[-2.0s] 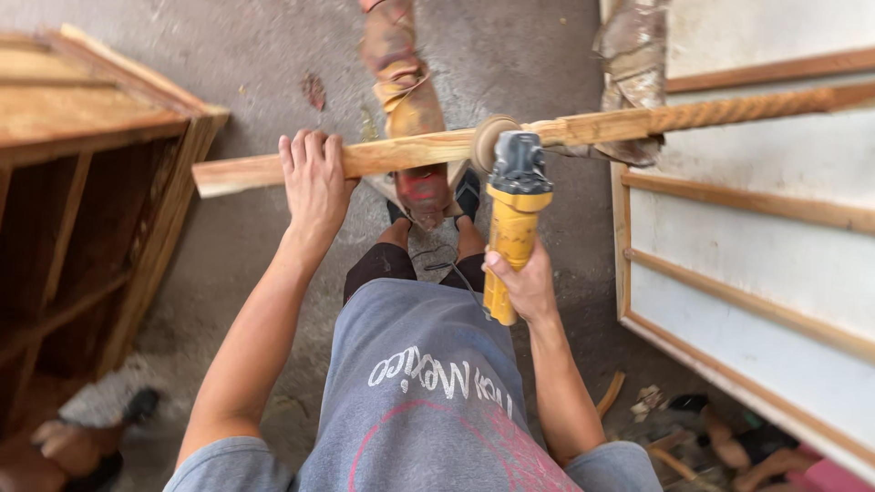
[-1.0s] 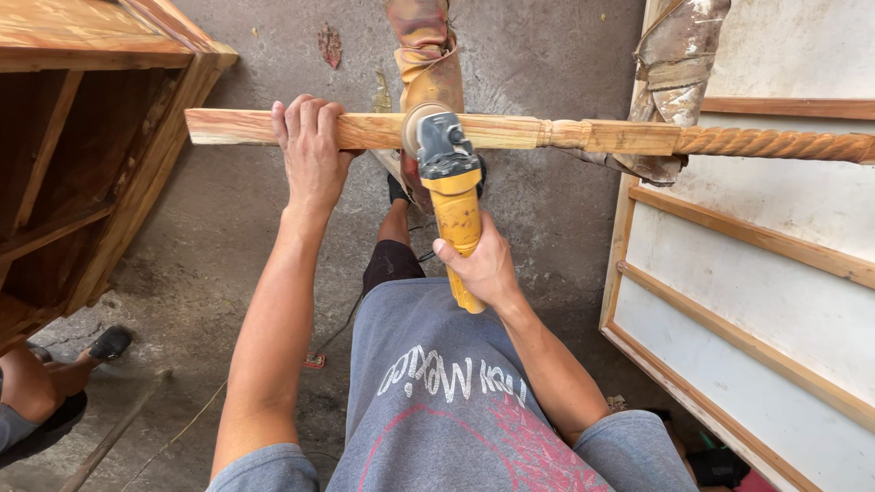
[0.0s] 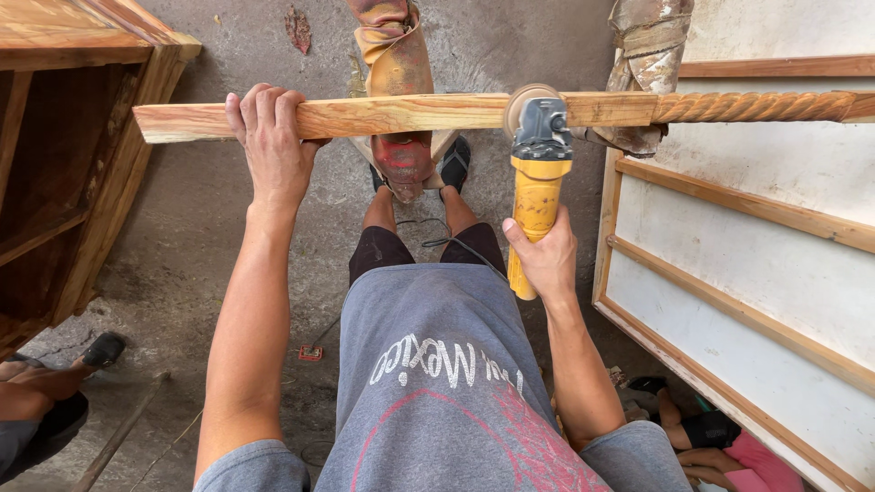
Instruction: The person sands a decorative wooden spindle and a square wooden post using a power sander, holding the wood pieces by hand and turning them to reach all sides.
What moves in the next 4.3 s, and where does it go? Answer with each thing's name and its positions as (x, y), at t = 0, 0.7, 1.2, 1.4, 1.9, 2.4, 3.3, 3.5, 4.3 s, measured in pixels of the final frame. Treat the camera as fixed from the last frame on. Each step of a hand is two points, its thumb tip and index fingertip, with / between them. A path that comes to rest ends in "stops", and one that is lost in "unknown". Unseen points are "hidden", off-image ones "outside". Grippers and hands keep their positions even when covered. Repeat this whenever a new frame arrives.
yellow angle grinder with sanding disc: (539, 184) (408, 192) (483, 188) (511, 192) (520, 205) (398, 202) (530, 199) (533, 205) (518, 208)
long wooden post with spiral carving: (547, 109) (527, 110) (533, 107) (534, 106) (533, 107) (524, 109) (527, 106) (527, 108) (537, 110)
left hand: (326, 137)/(301, 100) (316, 138)/(294, 98) (316, 138)/(293, 102) (315, 138)/(292, 102) (309, 136)/(288, 98) (310, 138)/(288, 99) (310, 137)/(286, 102) (309, 138)/(287, 102) (316, 137)/(292, 99)
right hand: (505, 223)/(533, 212) (394, 240)/(416, 204) (462, 233)/(494, 211) (482, 234)/(512, 216) (484, 244)/(513, 228) (381, 249)/(409, 202) (498, 236)/(530, 219) (500, 239)/(530, 225) (484, 245)/(511, 226)

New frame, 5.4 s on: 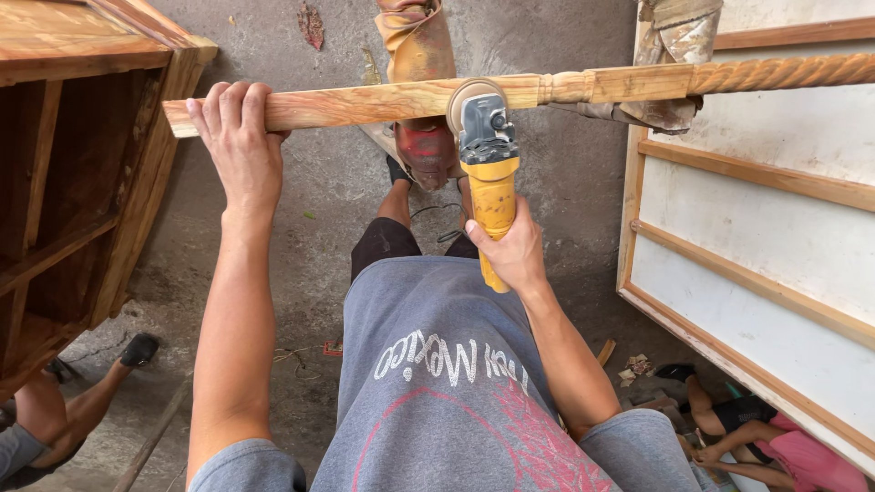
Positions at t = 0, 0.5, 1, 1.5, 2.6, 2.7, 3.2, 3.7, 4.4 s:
yellow angle grinder with sanding disc: (491, 180) (497, 187) (416, 188) (483, 182) (425, 173) (418, 171) (470, 171) (556, 164) (718, 180)
long wooden post with spiral carving: (561, 87) (557, 90) (561, 89) (561, 86) (574, 88) (574, 87) (576, 87) (582, 86) (589, 63)
left hand: (274, 127)/(266, 92) (272, 131)/(264, 93) (272, 130)/(266, 94) (270, 131)/(267, 94) (300, 124)/(286, 88) (299, 123)/(287, 87) (291, 124)/(284, 86) (295, 126)/(287, 92) (545, 86)/(558, 38)
right hand: (468, 224)/(499, 198) (472, 229)/(497, 203) (405, 239)/(426, 203) (459, 228)/(487, 205) (412, 224)/(438, 193) (405, 225)/(432, 189) (446, 219)/(475, 192) (521, 205)/(548, 188) (681, 204)/(680, 188)

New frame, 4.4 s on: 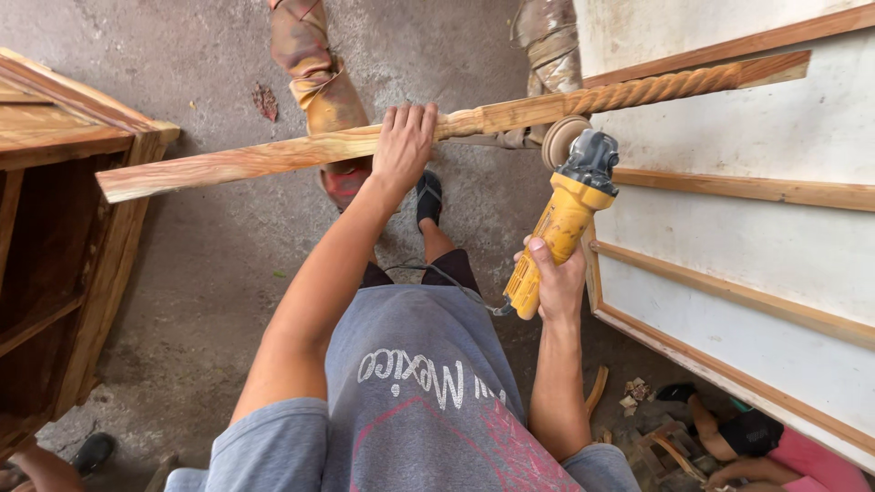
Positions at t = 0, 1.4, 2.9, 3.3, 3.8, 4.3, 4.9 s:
yellow angle grinder with sanding disc: (569, 215) (466, 193) (488, 191) (428, 207) (436, 205) (426, 213) (474, 206)
long wooden post with spiral carving: (462, 123) (390, 137) (366, 143) (362, 144) (360, 140) (354, 141) (352, 137)
left hand: (430, 145)/(429, 106) (360, 148)/(354, 122) (335, 152)/(328, 126) (337, 154)/(330, 126) (333, 151)/(325, 124) stops
right hand: (537, 240)/(545, 224) (444, 231)/(470, 214) (462, 224)/(490, 213) (412, 244)/(441, 222) (420, 244)/(449, 219) (417, 249)/(444, 229) (450, 240)/(476, 224)

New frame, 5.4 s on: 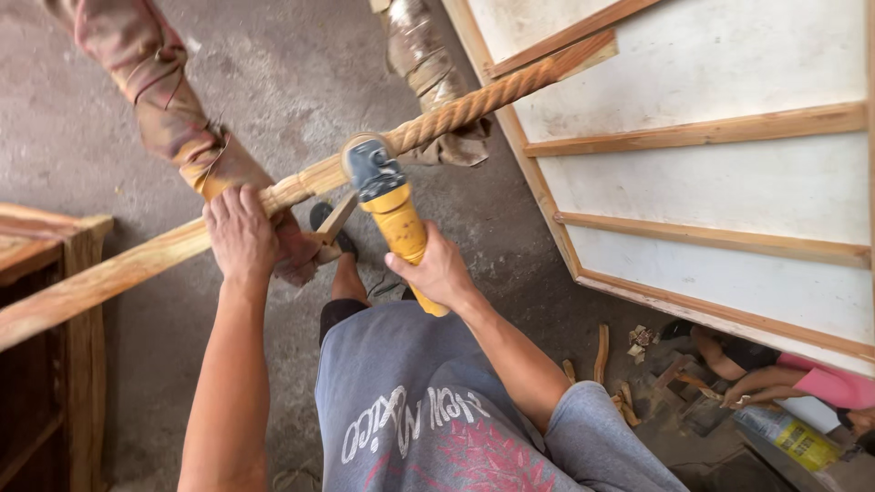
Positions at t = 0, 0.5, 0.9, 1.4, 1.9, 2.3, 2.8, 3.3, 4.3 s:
yellow angle grinder with sanding disc: (392, 219) (542, 187) (634, 165) (631, 133) (581, 135) (597, 129) (577, 134) (580, 142) (595, 148)
long wooden post with spiral carving: (284, 193) (285, 186) (274, 125) (271, 106) (264, 122) (260, 116) (260, 118) (264, 115) (283, 117)
left hand: (267, 209)/(250, 190) (261, 201)/(254, 182) (260, 138)/(242, 104) (476, 89)/(478, 73) (463, 110)/(459, 85) stops
right hand: (385, 259)/(409, 230) (516, 219)/(524, 195) (605, 191)/(604, 184) (615, 161)/(619, 154) (571, 166)/(581, 153) (586, 158)/(595, 147) (571, 165)/(582, 155) (574, 173)/(587, 156) (584, 178)/(595, 164)

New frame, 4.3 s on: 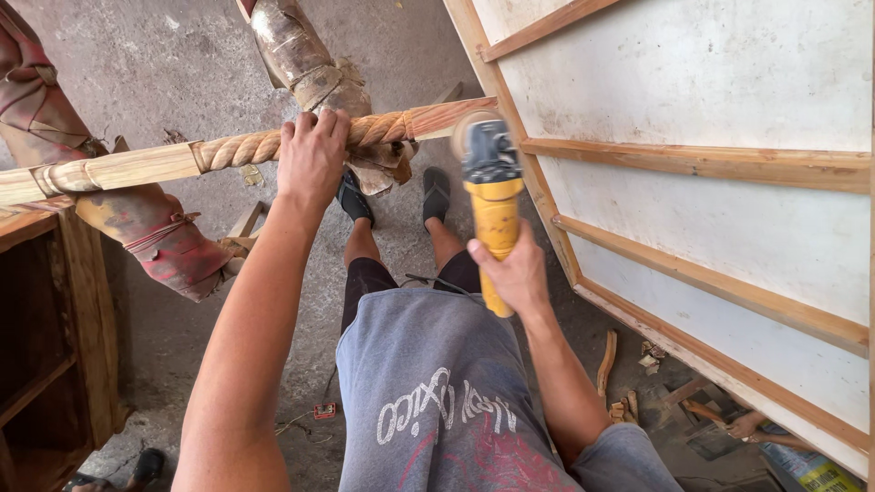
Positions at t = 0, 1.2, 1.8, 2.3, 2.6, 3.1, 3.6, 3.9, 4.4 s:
yellow angle grinder with sanding disc: (494, 205) (511, 180) (502, 180) (507, 178) (560, 195) (582, 225) (534, 232) (513, 238) (567, 250)
long wooden post with spiral carving: (64, 178) (59, 174) (57, 175) (42, 176) (65, 160) (69, 150) (96, 134) (92, 136) (52, 168)
left hand: (335, 143)/(338, 114) (340, 151)/(338, 113) (333, 146)/(332, 111) (328, 138)/(330, 107) (340, 136)/(346, 97) (231, 123)/(232, 95) (304, 135)/(298, 105) (297, 131)/(290, 105) (265, 155)/(257, 138)
right hand: (469, 244)/(498, 220) (482, 218)/(511, 206) (473, 217)/(503, 202) (477, 219)/(502, 200) (528, 239)/(535, 216) (552, 257)/(558, 240) (504, 264)/(515, 245) (488, 267)/(497, 248) (537, 279)/(546, 249)

